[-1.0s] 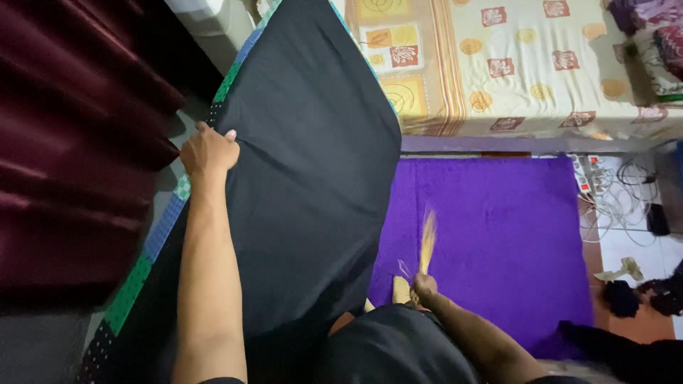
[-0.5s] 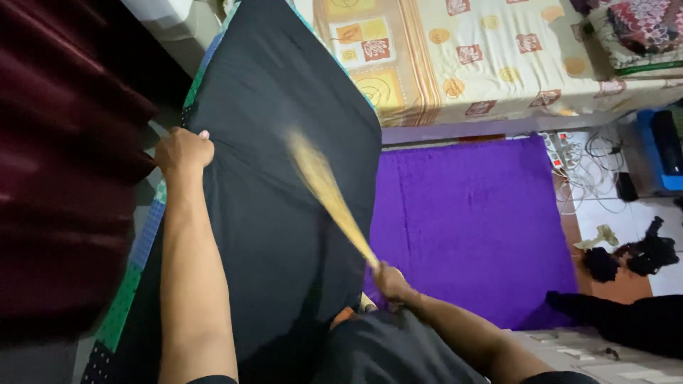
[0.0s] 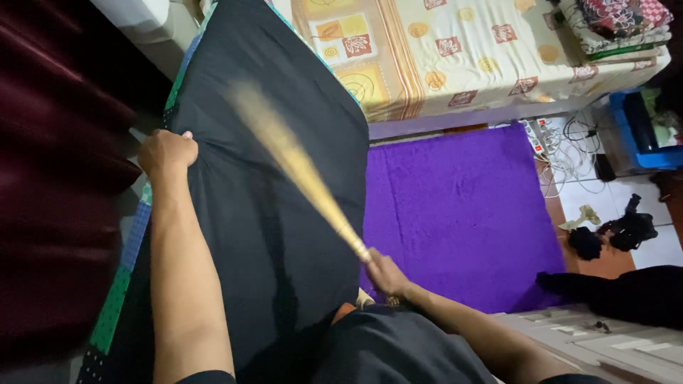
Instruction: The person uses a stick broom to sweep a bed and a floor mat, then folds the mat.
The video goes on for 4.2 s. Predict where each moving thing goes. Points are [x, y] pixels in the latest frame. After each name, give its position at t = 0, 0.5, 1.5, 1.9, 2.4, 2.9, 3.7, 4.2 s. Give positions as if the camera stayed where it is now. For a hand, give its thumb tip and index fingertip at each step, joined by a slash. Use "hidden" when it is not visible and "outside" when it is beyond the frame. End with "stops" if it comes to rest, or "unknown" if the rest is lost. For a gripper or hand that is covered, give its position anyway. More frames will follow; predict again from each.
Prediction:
black mat with patchwork edge: [261, 197] [260, 201] [260, 200] [254, 202] [256, 201] [269, 180] [282, 196] [283, 196]
yellow stick broom: [312, 187] [414, 247] [333, 152] [352, 164] [326, 135] [394, 89] [382, 30] [382, 30]
left hand: [185, 133]/[166, 144] [184, 136]/[164, 145] [192, 134]/[167, 140] [197, 134]/[166, 136] [202, 132]/[173, 137] [202, 135]/[173, 148] [220, 155]/[192, 172] [224, 177]/[199, 192]
right hand: [370, 262]/[365, 261] [411, 269]/[419, 280] [347, 200]/[347, 202] [351, 201]/[354, 212] [339, 180]/[345, 190] [391, 146]/[398, 153] [333, 87]/[335, 73] [308, 96]/[311, 74]

